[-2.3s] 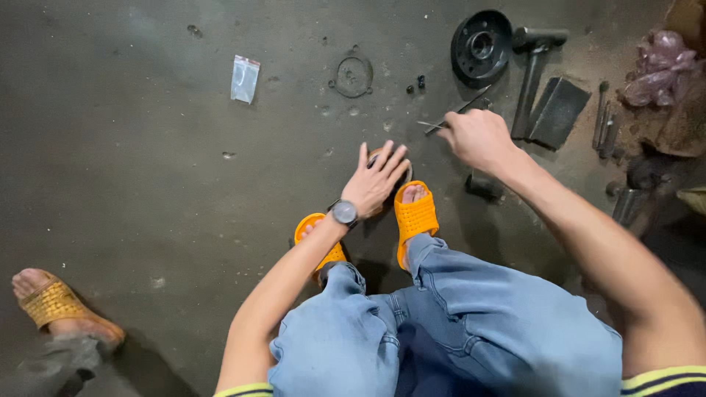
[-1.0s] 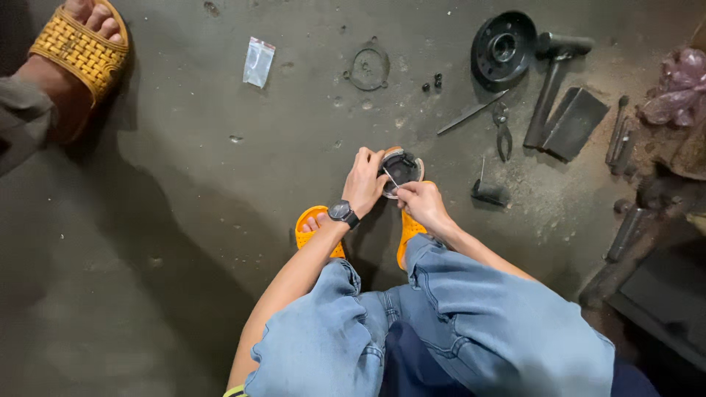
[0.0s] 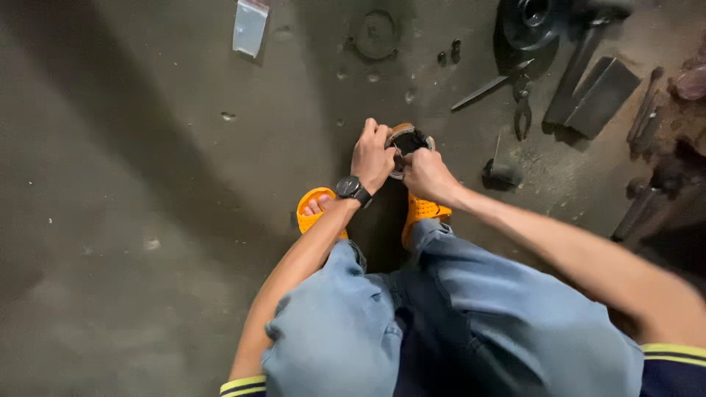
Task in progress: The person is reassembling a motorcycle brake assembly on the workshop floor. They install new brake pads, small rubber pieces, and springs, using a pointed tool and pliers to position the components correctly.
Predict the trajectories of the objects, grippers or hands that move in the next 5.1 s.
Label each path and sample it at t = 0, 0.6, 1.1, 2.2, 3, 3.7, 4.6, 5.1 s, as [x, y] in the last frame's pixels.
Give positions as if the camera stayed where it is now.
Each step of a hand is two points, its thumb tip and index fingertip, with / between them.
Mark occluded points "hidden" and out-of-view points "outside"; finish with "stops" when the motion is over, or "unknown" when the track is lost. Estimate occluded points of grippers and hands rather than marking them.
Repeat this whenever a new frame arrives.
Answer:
round brake shoe assembly: [408, 150] [407, 152] [404, 141] [407, 148] [405, 152] [405, 150] [394, 135] [411, 157]
thin pointed metal tool: [402, 158] [421, 148] [440, 139] [398, 158] [401, 158] [403, 158] [500, 120] [420, 157]
left hand: [398, 154]/[392, 137] [402, 154]/[391, 140] [411, 166]/[390, 123] [396, 157]/[389, 132] [391, 142]/[381, 144] [398, 151]/[387, 142] [389, 126]/[381, 114] [407, 168]/[398, 143]
right hand: [406, 175]/[402, 174] [419, 120]/[425, 126] [456, 158]/[457, 154] [404, 172]/[396, 175] [388, 131]/[394, 132] [409, 159]/[405, 165] [503, 133]/[503, 129] [433, 164]/[436, 165]

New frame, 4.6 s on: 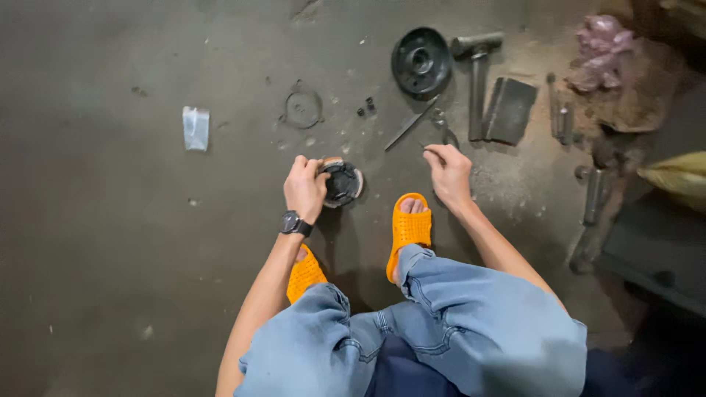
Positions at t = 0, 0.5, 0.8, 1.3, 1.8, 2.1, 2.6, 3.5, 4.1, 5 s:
round brake shoe assembly: [339, 182] [360, 196] [360, 198] [365, 196] [358, 202] [357, 210] [364, 198] [326, 169] [321, 158] [322, 167]
thin pointed metal tool: [424, 148] [368, 195] [361, 198] [358, 204] hidden hidden hidden [427, 174] stops
pliers: [443, 128] [443, 128] [443, 128] [443, 128] [443, 128] [443, 128] [443, 128] [482, 145] [353, 164] [353, 159]
left hand: [332, 176]/[322, 167] [359, 207]/[345, 187] [356, 209]/[345, 189] [356, 204]/[346, 188] [352, 198]/[343, 195] [344, 193]/[338, 201] [357, 200]/[344, 195] [348, 194]/[307, 159] [344, 185]/[307, 147] [313, 199]/[321, 147]
right hand: [429, 158]/[427, 155] [380, 198]/[383, 198] [374, 205]/[375, 203] [364, 215]/[362, 216] [354, 198]/[359, 198] [350, 202]/[361, 207] [375, 186]/[377, 184] [470, 160]/[475, 147] [352, 161]/[343, 163] [357, 151]/[345, 148]

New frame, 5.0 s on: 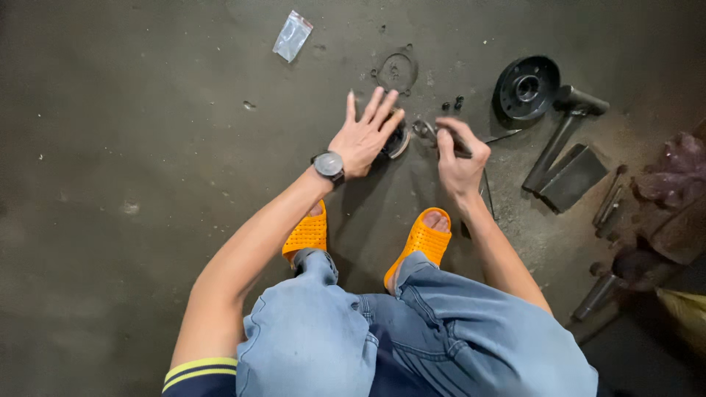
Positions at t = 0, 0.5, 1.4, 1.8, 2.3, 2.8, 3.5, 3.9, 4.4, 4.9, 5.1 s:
pliers: [441, 137] [418, 143] [426, 143] [424, 141] [448, 167] [447, 181] stops
thin metal ring plate with three tabs: [396, 73] [396, 73] [396, 73] [396, 73] [396, 73] [393, 72] [400, 133] [382, 134] stops
left hand: [362, 161]/[400, 115] [397, 162]/[376, 105] [380, 171]/[381, 106] [392, 166]/[378, 110] [384, 172]/[369, 117] [351, 177]/[347, 153] [354, 137]/[353, 135] [368, 131]/[361, 123] [367, 133]/[361, 121] [357, 100]/[358, 95] [388, 68]/[394, 64]
right hand: [446, 132]/[436, 124] [418, 141]/[410, 141] [429, 140]/[421, 135] [423, 133]/[412, 130] [434, 169]/[453, 179] [413, 71]/[422, 61] [425, 136]/[432, 123] [400, 146]/[406, 136] [399, 149]/[408, 149] [436, 166]/[445, 155] [448, 205]/[462, 184]

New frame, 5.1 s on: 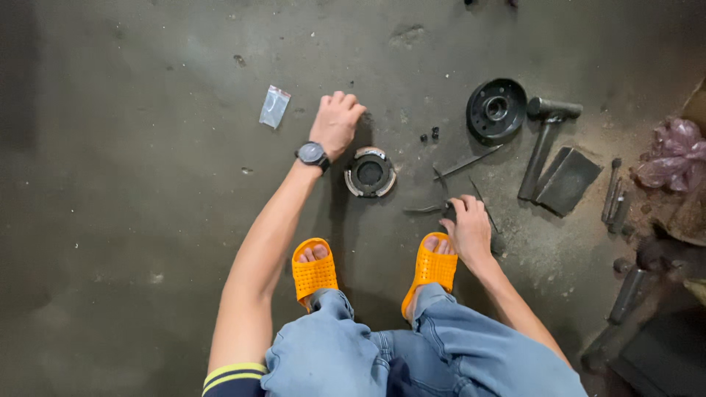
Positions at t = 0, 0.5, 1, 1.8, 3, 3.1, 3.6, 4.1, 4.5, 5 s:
pliers: [439, 206] [435, 203] [415, 180] [372, 182] [396, 222] [394, 224] [395, 213] [394, 204] stops
left hand: [361, 118]/[366, 114] [369, 124]/[367, 116] [350, 177]/[351, 171] [357, 172]/[355, 172] [361, 208]/[384, 160] [366, 209]/[386, 157] [376, 208]/[383, 151] [308, 156]/[305, 155] [326, 164]/[322, 161] [370, 192]/[372, 191]
right hand: [445, 228]/[454, 207] [442, 220]/[449, 209] [408, 179]/[396, 170] [370, 192]/[386, 205] [400, 234]/[397, 241] [398, 236]/[396, 240] [391, 227]/[403, 234] [389, 214]/[400, 225] [390, 214]/[398, 227] [387, 214]/[394, 225]

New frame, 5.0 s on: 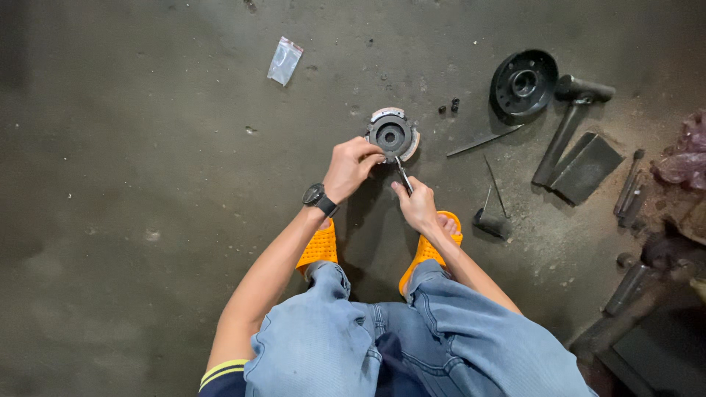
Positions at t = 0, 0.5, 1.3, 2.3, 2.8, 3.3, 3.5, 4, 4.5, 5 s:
pliers: [404, 176] [402, 174] [403, 176] [405, 192] [407, 175] [402, 165] [400, 164] [403, 164] [404, 166] [392, 162]
left hand: [383, 160]/[385, 159] [395, 156]/[390, 156] [390, 166]/[394, 160] [383, 167]/[389, 161] [380, 168]/[381, 160] [375, 164]/[382, 158] [375, 163]/[382, 156] [376, 159]/[383, 156] [376, 161]/[380, 157] [338, 108]/[343, 99]
right hand: [396, 186]/[403, 198] [394, 189]/[403, 197] [395, 186]/[402, 198] [404, 208]/[404, 203] [406, 173]/[406, 190] [393, 171]/[406, 182] [389, 174]/[406, 187] [400, 164]/[413, 179] [403, 166]/[416, 181] [398, 177]/[401, 182]

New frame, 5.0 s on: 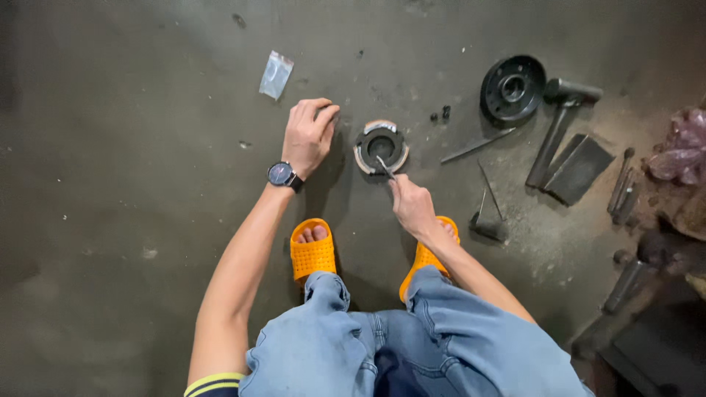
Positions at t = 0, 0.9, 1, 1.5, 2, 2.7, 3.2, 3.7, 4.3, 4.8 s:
round brake shoe assembly: [382, 148] [382, 148] [382, 148] [382, 148] [382, 148] [382, 148] [382, 148] [382, 148] [392, 158] [394, 163]
pliers: [388, 172] [399, 185] [393, 180] [381, 137] [382, 140] [382, 144] [381, 146] [402, 156] [421, 203] [408, 205]
thin metal ring plate with three tabs: [382, 148] [382, 148] [382, 148] [382, 148] [382, 148] [382, 148] [382, 148] [382, 148] [393, 159] [392, 163]
left hand: [332, 122]/[337, 113] [368, 95]/[371, 86] [363, 101]/[370, 100] [347, 128]/[348, 126] [361, 136]/[361, 132] [371, 145]/[369, 147] [371, 148]/[370, 150] [352, 140]/[347, 144] [378, 183]/[413, 149] [388, 195]/[398, 139]
right hand: [394, 187]/[398, 192] [395, 201]/[403, 211] [394, 198]/[398, 208] [384, 152]/[392, 163] [386, 156]/[392, 175] [385, 159]/[399, 176] [385, 159]/[397, 179] [404, 156]/[404, 177] [417, 216]/[407, 213] [407, 218]/[405, 229]

